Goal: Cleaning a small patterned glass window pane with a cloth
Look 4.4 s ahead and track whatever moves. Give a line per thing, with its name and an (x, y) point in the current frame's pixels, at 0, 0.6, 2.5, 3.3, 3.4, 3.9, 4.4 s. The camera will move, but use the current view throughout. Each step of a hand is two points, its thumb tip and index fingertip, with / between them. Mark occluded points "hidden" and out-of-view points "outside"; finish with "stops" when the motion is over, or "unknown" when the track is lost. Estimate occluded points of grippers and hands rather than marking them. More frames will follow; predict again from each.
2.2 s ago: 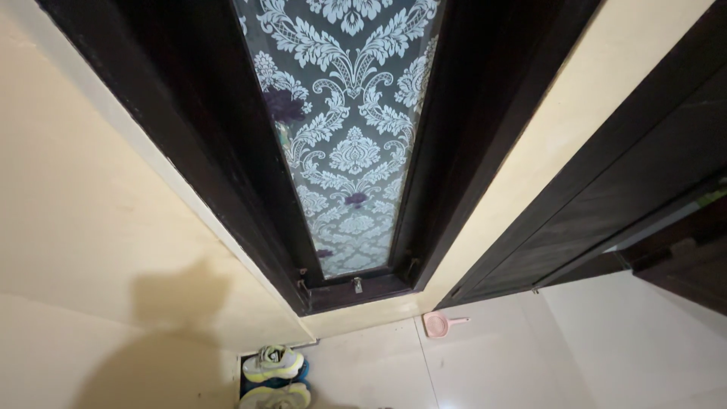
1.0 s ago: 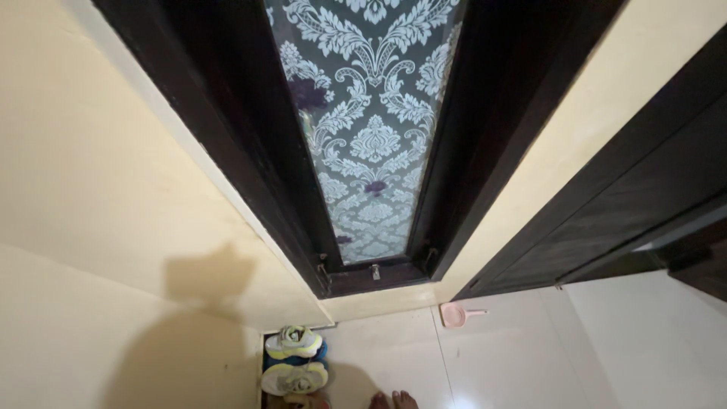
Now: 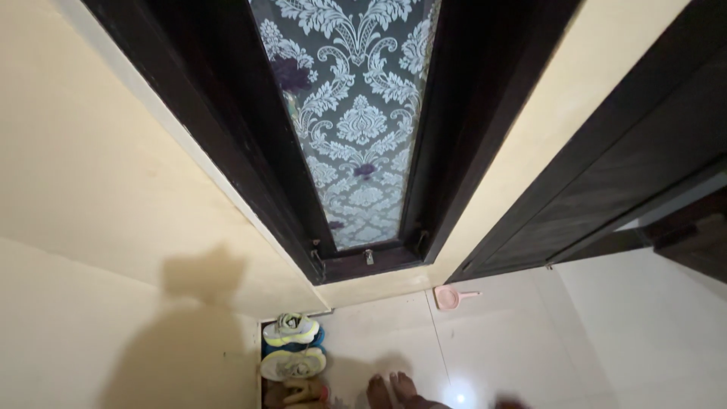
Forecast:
red and white checkered cloth: hidden hidden hidden (430, 169) (429, 171) (394, 180) (425, 164)
left hand: (330, 398)/(327, 398) (420, 194)/(395, 133) unknown
right hand: (482, 348)/(489, 330) (426, 211)/(454, 153) (460, 408)/(465, 384) (453, 153)/(459, 137) (456, 147)/(461, 130) (418, 161)/(414, 141) (442, 145)/(443, 141)

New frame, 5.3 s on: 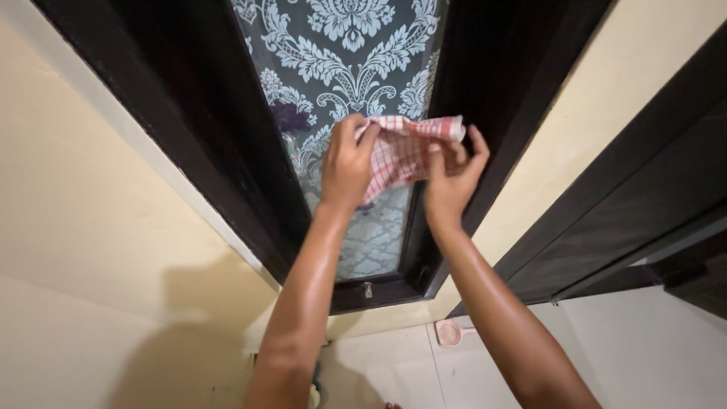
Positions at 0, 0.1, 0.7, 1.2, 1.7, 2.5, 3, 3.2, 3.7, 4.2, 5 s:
red and white checkered cloth: (400, 148) (404, 136) (393, 131) (393, 129) (392, 129) (379, 101) (358, 68) (357, 89) (356, 89) (363, 108) (429, 112)
left hand: (371, 134)/(375, 132) (376, 127)/(378, 123) (371, 121)/(374, 109) (356, 133)/(352, 107) (370, 140)/(374, 109) (379, 115)/(370, 76) (357, 95)/(348, 51) (355, 102)/(344, 60) (355, 110)/(342, 67) (358, 120)/(351, 77) (412, 138)/(431, 87)
right hand: (431, 146)/(465, 127) (414, 154)/(444, 128) (414, 133)/(398, 110) (417, 139)/(401, 115) (399, 142)/(399, 110) (373, 121)/(393, 83) (352, 100)/(369, 52) (348, 113)/(366, 68) (347, 117)/(361, 72) (370, 122)/(376, 100) (427, 134)/(442, 100)

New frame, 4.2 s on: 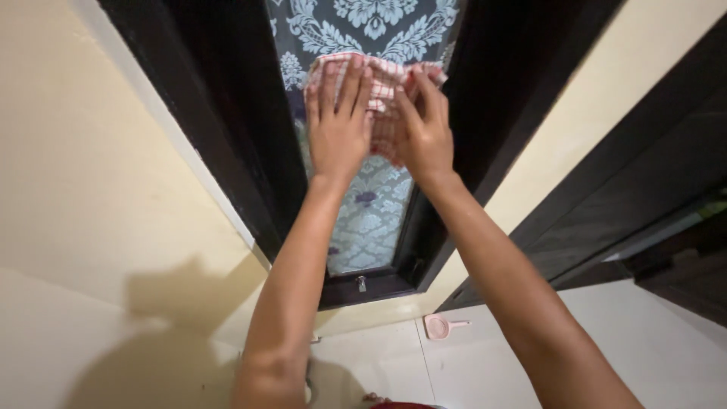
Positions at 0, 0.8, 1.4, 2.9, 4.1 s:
red and white checkered cloth: (382, 100) (443, 106) (515, 107) (401, 105) (369, 89)
left hand: (374, 113)/(371, 69) (425, 131)/(447, 81) (500, 128)/(513, 81) (395, 126)/(393, 86) (351, 122)/(348, 87)
right hand: (389, 114)/(397, 92) (439, 128)/(458, 95) (512, 123)/(542, 92) (402, 123)/(412, 90) (367, 107)/(375, 69)

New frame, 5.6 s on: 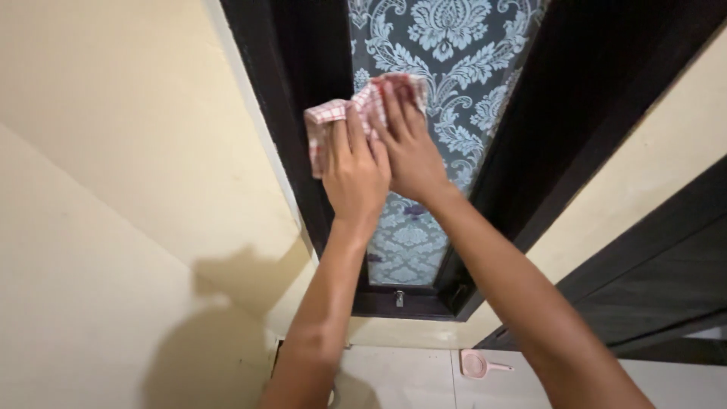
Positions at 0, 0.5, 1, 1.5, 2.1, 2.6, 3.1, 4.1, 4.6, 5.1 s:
red and white checkered cloth: (366, 114) (359, 112) (360, 126) (322, 117) (306, 121) (308, 122) (324, 130) (355, 129) (415, 95) (412, 101)
left hand: (371, 131)/(354, 107) (361, 135)/(345, 104) (346, 126)/(345, 110) (319, 139)/(319, 121) (306, 146)/(294, 118) (314, 153)/(308, 120) (317, 149)/(315, 116) (362, 151)/(360, 114) (407, 120)/(394, 73) (400, 123)/(393, 85)
right hand: (366, 148)/(367, 103) (365, 138)/(358, 106) (365, 152)/(359, 117) (326, 152)/(326, 116) (321, 146)/(316, 108) (321, 148)/(308, 107) (331, 150)/(325, 112) (368, 146)/(363, 116) (412, 129)/(447, 84) (407, 121)/(429, 82)

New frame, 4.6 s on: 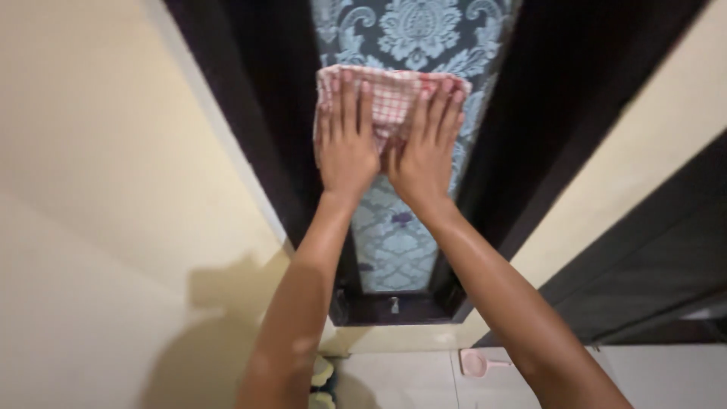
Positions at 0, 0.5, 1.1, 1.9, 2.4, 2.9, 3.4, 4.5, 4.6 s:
red and white checkered cloth: (389, 108) (386, 113) (437, 137) (448, 110) (462, 110) (460, 154) (461, 182) (432, 234) (420, 234)
left hand: (383, 132)/(365, 87) (376, 136)/(365, 99) (424, 161)/(431, 127) (446, 125)/(435, 91) (453, 130)/(458, 93) (452, 176)/(465, 152) (446, 213)/(464, 183) (426, 263)/(424, 237) (414, 267)/(412, 241)
right hand: (388, 142)/(419, 95) (383, 134)/(402, 94) (448, 146)/(443, 131) (455, 128)/(472, 92) (455, 128)/(487, 94) (463, 175)/(469, 152) (465, 210)/(473, 180) (432, 242)/(436, 229) (418, 247)/(422, 233)

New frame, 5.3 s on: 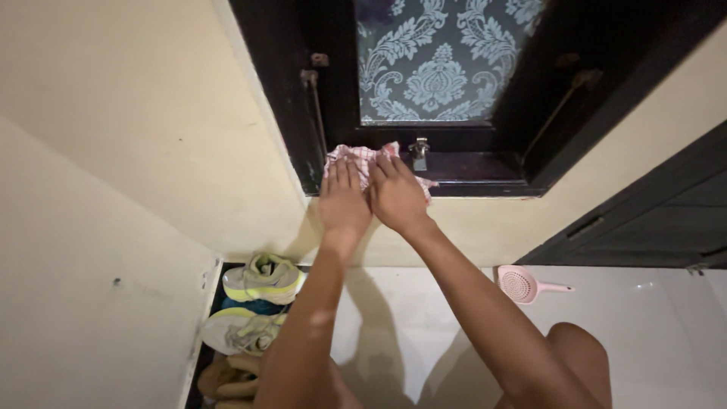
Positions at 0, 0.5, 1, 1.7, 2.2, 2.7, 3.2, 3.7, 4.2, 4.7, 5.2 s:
red and white checkered cloth: (369, 164) (365, 170) (368, 175) (356, 144) (318, 101) (354, 80) (371, 67) (415, 124) (484, 127) (462, 133) (461, 145)
left hand: (366, 187)/(351, 162) (357, 194)/(351, 173) (358, 198)/(352, 179) (343, 150)/(343, 143) (329, 137)/(337, 104) (367, 117)/(369, 76) (379, 102)/(380, 71) (402, 146)/(410, 124) (476, 145)/(496, 122) (456, 152)/(470, 128) (445, 158)/(445, 140)
right hand: (370, 182)/(370, 162) (367, 187)/(365, 165) (377, 193)/(373, 174) (372, 163)/(367, 144) (336, 146)/(327, 123) (371, 148)/(363, 99) (373, 140)/(381, 87) (411, 164)/(417, 127) (467, 170)/(492, 136) (473, 151)/(485, 131) (485, 144)/(486, 133)

